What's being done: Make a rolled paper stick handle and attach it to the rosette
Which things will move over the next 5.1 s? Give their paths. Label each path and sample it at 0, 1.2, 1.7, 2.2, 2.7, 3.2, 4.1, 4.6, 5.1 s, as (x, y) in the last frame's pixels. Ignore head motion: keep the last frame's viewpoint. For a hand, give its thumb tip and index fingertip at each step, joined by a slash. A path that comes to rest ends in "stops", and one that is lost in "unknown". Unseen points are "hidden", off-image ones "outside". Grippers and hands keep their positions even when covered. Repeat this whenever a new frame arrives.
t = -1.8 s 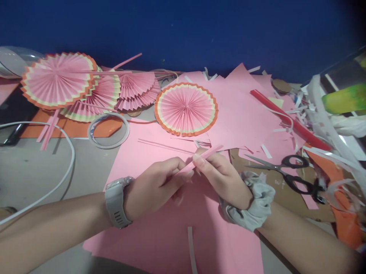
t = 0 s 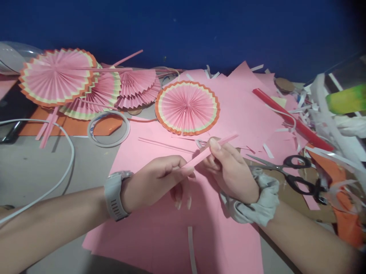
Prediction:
folded pink paper strip: (201, 157) (213, 151) (209, 157) (206, 157) (207, 157) (207, 162) (226, 149) (236, 150) (231, 153)
left hand: (194, 166)/(189, 182) (193, 166)/(191, 181) (197, 171)/(193, 183) (196, 174)/(186, 182) (196, 175)/(185, 185) (198, 178)/(187, 188) (193, 164)/(190, 180) (191, 164)/(190, 181) (193, 166)/(192, 180)
right hand: (210, 141)/(218, 167) (200, 151)/(210, 175) (193, 163)/(195, 179) (198, 156)/(205, 179) (195, 160)/(194, 185) (193, 166)/(197, 194) (194, 156)/(197, 175) (195, 155)/(202, 175) (197, 154)/(203, 177)

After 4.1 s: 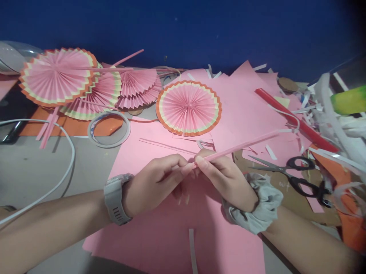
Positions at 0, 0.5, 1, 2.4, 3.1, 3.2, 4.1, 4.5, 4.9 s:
folded pink paper strip: (229, 151) (239, 152) (234, 155) (235, 148) (252, 173) (246, 166) (217, 166) (204, 164) (215, 151)
left hand: (194, 165)/(191, 181) (192, 165)/(192, 183) (195, 168)/(193, 182) (191, 160)/(195, 179) (191, 167)/(183, 187) (191, 165)/(184, 182) (198, 177)/(186, 198) (193, 177)/(182, 200) (191, 171)/(183, 193)
right hand: (195, 158)/(199, 177) (197, 157)/(204, 176) (199, 156)/(205, 179) (207, 147)/(210, 173) (190, 169)/(203, 183) (192, 163)/(204, 179) (200, 160)/(209, 176) (228, 134)/(236, 155) (252, 133)/(242, 161)

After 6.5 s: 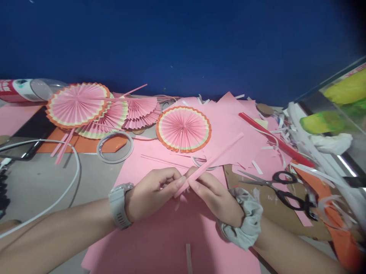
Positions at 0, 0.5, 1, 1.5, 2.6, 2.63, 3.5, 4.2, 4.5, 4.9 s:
folded pink paper strip: (206, 166) (190, 158) (195, 153) (195, 154) (179, 165) (179, 165) (172, 173) (183, 181) (184, 188) (186, 198)
left hand: (187, 181)/(179, 194) (184, 183)/(182, 196) (173, 203)/(179, 202) (174, 199)/(182, 198) (176, 184)/(179, 166) (176, 184)/(179, 166) (169, 162)/(169, 170) (185, 188)/(173, 195) (183, 194)/(174, 200) (178, 209)/(177, 212)
right hand: (188, 179)/(190, 193) (190, 174)/(196, 183) (190, 176)/(196, 184) (190, 174)/(195, 183) (188, 195)/(190, 198) (188, 195)/(189, 198) (189, 200)/(188, 203) (187, 181)/(190, 194) (185, 184)/(194, 197) (182, 193)/(183, 201)

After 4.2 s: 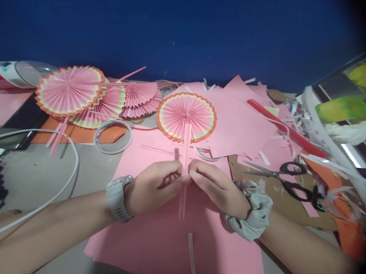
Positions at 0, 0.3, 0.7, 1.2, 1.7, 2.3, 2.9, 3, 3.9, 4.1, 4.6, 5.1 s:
folded pink paper strip: (185, 171) (186, 178) (189, 189) (193, 178) (195, 174) (208, 163) (216, 155) (216, 154) (190, 186) (191, 187) (186, 203) (188, 204)
left hand: (188, 179)/(175, 186) (185, 184)/(176, 191) (180, 200)/(179, 203) (193, 188)/(186, 202) (191, 179)/(181, 201) (192, 176)/(187, 197) (179, 165)/(181, 185) (177, 165)/(178, 184) (191, 190)/(172, 194) (191, 194)/(173, 198) (191, 175)/(179, 183) (188, 175)/(177, 183)
right hand: (190, 172)/(193, 185) (188, 175)/(198, 188) (185, 184)/(185, 192) (185, 178)/(191, 188) (220, 142)/(225, 159) (209, 151)/(218, 174) (229, 140)/(233, 166) (230, 140)/(232, 165) (204, 156)/(208, 173) (210, 149)/(213, 168) (193, 163)/(200, 182) (188, 168)/(194, 182)

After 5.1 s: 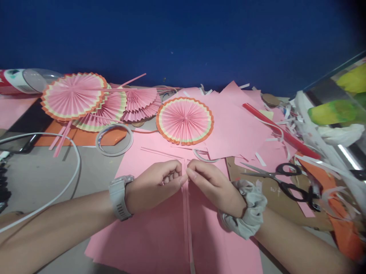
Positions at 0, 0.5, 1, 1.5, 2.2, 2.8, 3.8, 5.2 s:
folded pink paper strip: (186, 204) (188, 185) (188, 189) (186, 189) (189, 205) (190, 213) (184, 181) (180, 158)
left hand: (187, 176)/(176, 184) (183, 170)/(179, 178) (180, 177)/(175, 187) (181, 174)/(177, 187) (178, 180)/(171, 190) (175, 173)/(172, 181) (177, 175)/(173, 183) (175, 171)/(174, 180)
right hand: (187, 169)/(193, 183) (184, 174)/(192, 186) (189, 177)/(199, 186) (189, 184)/(196, 189) (188, 182)/(196, 188) (186, 189)/(193, 194) (188, 181)/(195, 187) (189, 184)/(195, 188)

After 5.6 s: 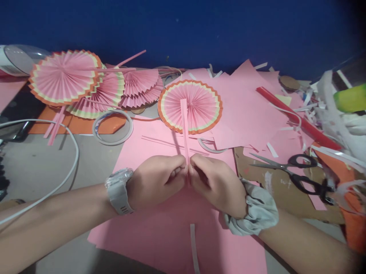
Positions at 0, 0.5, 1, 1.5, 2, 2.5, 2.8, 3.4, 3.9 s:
folded pink paper strip: (186, 141) (185, 134) (188, 128) (184, 126) (169, 147) (172, 151) (187, 194) (187, 205) (187, 205)
thin roll of white double-sided tape: (211, 145) (211, 145) (211, 145) (211, 145) (211, 145) (206, 144) (214, 149) (203, 165) (199, 158)
left hand: (182, 173)/(174, 178) (181, 174)/(176, 177) (181, 170)/(177, 175) (193, 172)/(183, 179) (179, 147)/(178, 166) (173, 140)/(177, 161) (198, 171)/(194, 155) (193, 178)/(192, 186) (198, 187)/(199, 187)
right hand: (193, 170)/(201, 177) (194, 171)/(203, 177) (192, 174)/(199, 179) (194, 180)/(198, 185) (210, 148)/(208, 161) (213, 148)/(211, 152) (230, 141)/(226, 159) (225, 148)/(214, 150) (318, 103)/(294, 114)

